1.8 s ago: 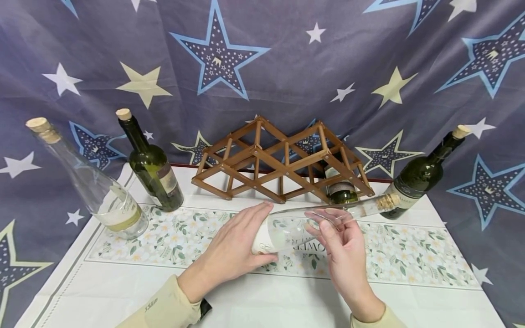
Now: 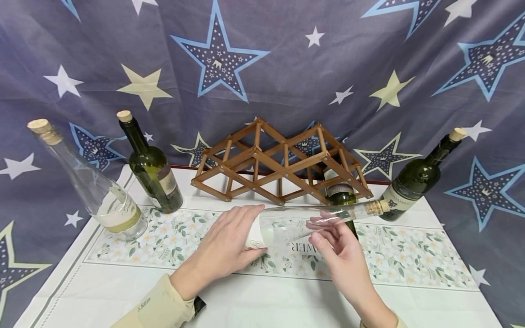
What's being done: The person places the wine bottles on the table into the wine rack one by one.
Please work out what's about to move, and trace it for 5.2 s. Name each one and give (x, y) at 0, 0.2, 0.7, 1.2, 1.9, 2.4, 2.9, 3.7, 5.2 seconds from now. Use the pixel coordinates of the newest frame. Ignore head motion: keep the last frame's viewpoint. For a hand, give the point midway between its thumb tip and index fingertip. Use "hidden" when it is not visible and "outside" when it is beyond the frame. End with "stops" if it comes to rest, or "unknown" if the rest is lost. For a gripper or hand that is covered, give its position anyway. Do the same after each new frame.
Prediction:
clear glass wine bottle with cork: (292, 228) (290, 227) (287, 224) (283, 225) (285, 234) (284, 238) (283, 242) (285, 245) (311, 237)
left hand: (259, 227) (257, 226) (254, 224) (250, 226) (249, 231) (249, 235) (250, 239) (251, 241) (242, 228)
right hand: (308, 223) (308, 227) (308, 236) (310, 235) (306, 232) (302, 234) (300, 236) (308, 242) (335, 243)

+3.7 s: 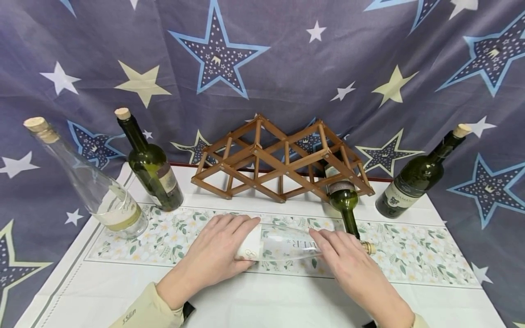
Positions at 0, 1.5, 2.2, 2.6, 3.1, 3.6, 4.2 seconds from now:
clear glass wine bottle with cork: (285, 243) (312, 236) (326, 227) (334, 222) (344, 216) (350, 212) (351, 211)
left hand: (251, 239) (242, 226) (240, 230) (237, 233) (235, 235) (233, 238) (232, 238)
right hand: (309, 240) (337, 242) (354, 240) (362, 239) (370, 240) (373, 239) (374, 238)

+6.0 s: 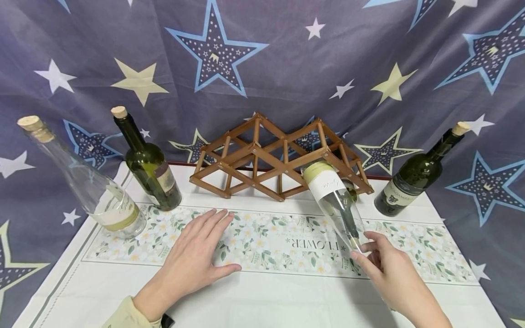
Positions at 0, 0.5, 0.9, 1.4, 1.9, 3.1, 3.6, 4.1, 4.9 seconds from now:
clear glass wine bottle with cork: (340, 210) (335, 211) (329, 210) (326, 206) (323, 197) (318, 185) (317, 182) (316, 179) (315, 176)
right hand: (348, 239) (340, 241) (334, 238) (326, 232) (322, 223) (317, 207) (317, 202) (316, 196) (313, 192)

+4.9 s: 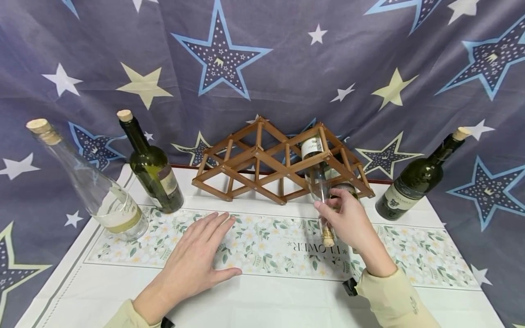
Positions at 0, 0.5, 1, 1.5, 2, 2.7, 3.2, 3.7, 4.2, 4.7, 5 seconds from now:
right hand: (315, 195) (315, 193) (315, 192) (317, 192) (327, 193) (345, 193) (357, 190) (381, 185) (396, 185) (409, 184) (414, 184)

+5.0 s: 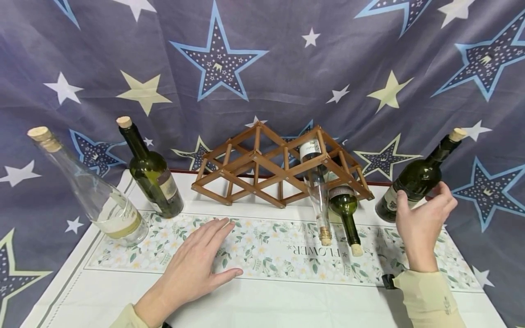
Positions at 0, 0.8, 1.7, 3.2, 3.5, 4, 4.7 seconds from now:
dark green wine bottle with cork: (417, 179) (416, 179) (416, 178) (415, 172) (416, 169) (413, 164) (393, 168)
left hand: (232, 245) (233, 245) (234, 247) (232, 243) (230, 240) (231, 227) (232, 213)
right hand: (413, 185) (410, 186) (401, 189) (401, 185) (403, 182) (400, 179) (389, 181)

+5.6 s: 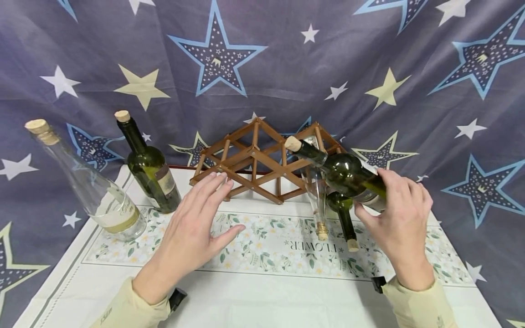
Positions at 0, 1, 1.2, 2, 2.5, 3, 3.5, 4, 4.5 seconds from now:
dark green wine bottle with cork: (349, 175) (313, 198) (310, 202) (285, 219) (281, 225) (278, 225) (276, 222) (270, 218) (262, 215)
left hand: (232, 205) (237, 211) (239, 212) (248, 220) (248, 222) (244, 217) (239, 215) (233, 214) (221, 215)
right hand: (360, 186) (332, 201) (327, 205) (308, 220) (303, 226) (303, 227) (302, 224) (308, 219) (314, 212)

